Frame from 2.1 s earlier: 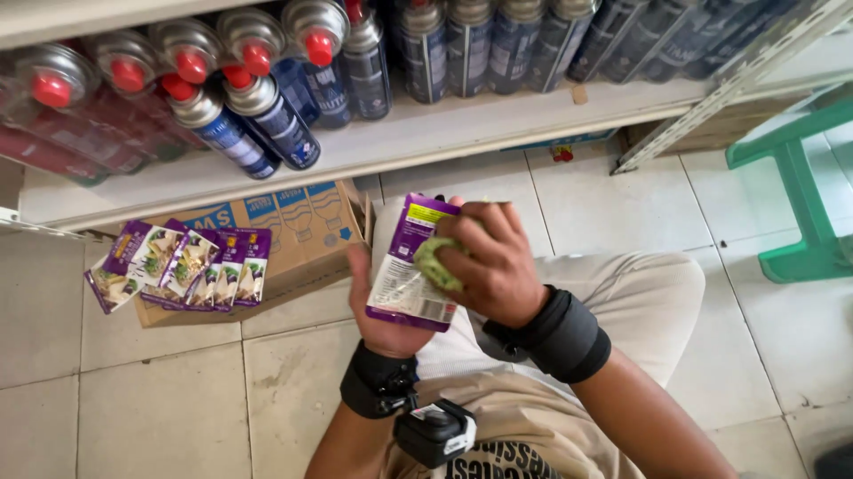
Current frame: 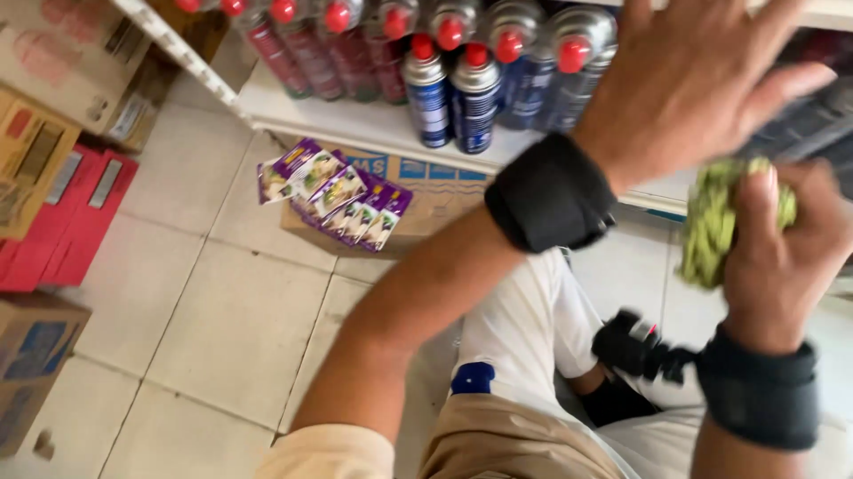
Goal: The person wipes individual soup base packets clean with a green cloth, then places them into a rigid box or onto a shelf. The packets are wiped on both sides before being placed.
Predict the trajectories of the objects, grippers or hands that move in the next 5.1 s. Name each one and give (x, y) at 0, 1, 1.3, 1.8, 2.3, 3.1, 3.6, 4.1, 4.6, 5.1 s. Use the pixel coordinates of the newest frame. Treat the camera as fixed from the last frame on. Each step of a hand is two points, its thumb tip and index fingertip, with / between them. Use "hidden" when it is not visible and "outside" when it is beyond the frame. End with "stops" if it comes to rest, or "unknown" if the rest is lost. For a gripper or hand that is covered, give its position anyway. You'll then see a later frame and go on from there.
green cloth: (722, 220) (633, 302) (643, 306) (633, 316) (649, 296) (573, 302) (587, 274) (580, 306) (567, 316) (562, 307)
purple soup base packet: (304, 170) (336, 168) (337, 157) (574, 275) (629, 317) (641, 300) (610, 284) (607, 279) (593, 283) (601, 290)
right hand: (765, 197)/(754, 200) (681, 293)/(633, 272) (692, 297)/(642, 273) (624, 322)/(654, 309) (620, 312)/(658, 293) (579, 324)/(599, 292) (580, 301)/(593, 283) (568, 322)/(590, 306) (562, 332)/(576, 310) (555, 327)/(563, 296)

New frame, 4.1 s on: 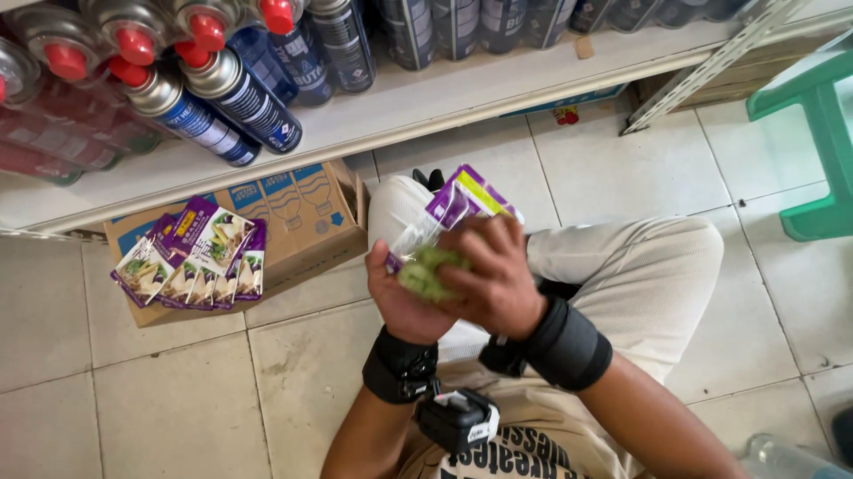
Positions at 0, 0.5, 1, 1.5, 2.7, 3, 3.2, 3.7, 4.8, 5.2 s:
green cloth: (432, 271) (421, 290) (414, 283) (408, 279) (404, 263) (452, 264) (506, 212) (447, 218) (433, 244) (396, 290)
purple soup base packet: (450, 229) (447, 235) (452, 240) (456, 237) (484, 258) (429, 250) (430, 262) (430, 274) (426, 259) (432, 240)
left hand: (375, 243)/(434, 217) (375, 255)/(431, 231) (373, 252)/(436, 240) (375, 243)/(441, 228) (402, 249)/(445, 231) (351, 239)/(445, 217) (355, 252)/(425, 229) (373, 268)/(422, 235) (372, 241)/(436, 226) (354, 238)/(439, 208)
right hand: (431, 291)/(439, 268) (426, 306)/(422, 282) (419, 304)/(406, 275) (417, 293)/(405, 273) (412, 294)/(404, 262) (448, 289)/(440, 270) (488, 230)/(493, 207) (435, 233)/(439, 208) (421, 252)/(429, 230) (408, 303)/(397, 281)

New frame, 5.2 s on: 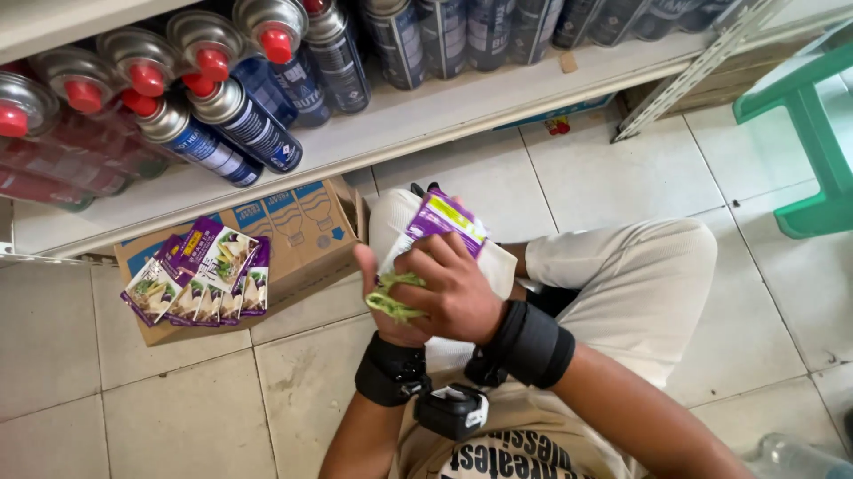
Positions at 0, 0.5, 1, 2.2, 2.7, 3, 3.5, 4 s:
green cloth: (396, 297) (519, 220) (516, 238) (399, 286) (401, 258) (431, 185) (394, 291) (399, 274)
purple soup base packet: (429, 247) (430, 268) (472, 253) (456, 244) (463, 248) (444, 266) (413, 235) (422, 234)
left hand: (355, 248)/(435, 217) (356, 267)/(412, 232) (505, 315)/(469, 224) (379, 242)/(447, 228) (386, 252)/(444, 229) (362, 250)/(429, 219) (314, 245)/(404, 198) (328, 249)/(421, 231)
right hand: (409, 309)/(397, 287) (547, 196)/(503, 189) (489, 240)/(484, 222) (410, 315)/(408, 273) (418, 258)/(411, 233) (425, 212)/(428, 191) (409, 316)/(404, 294) (418, 283)/(414, 259)

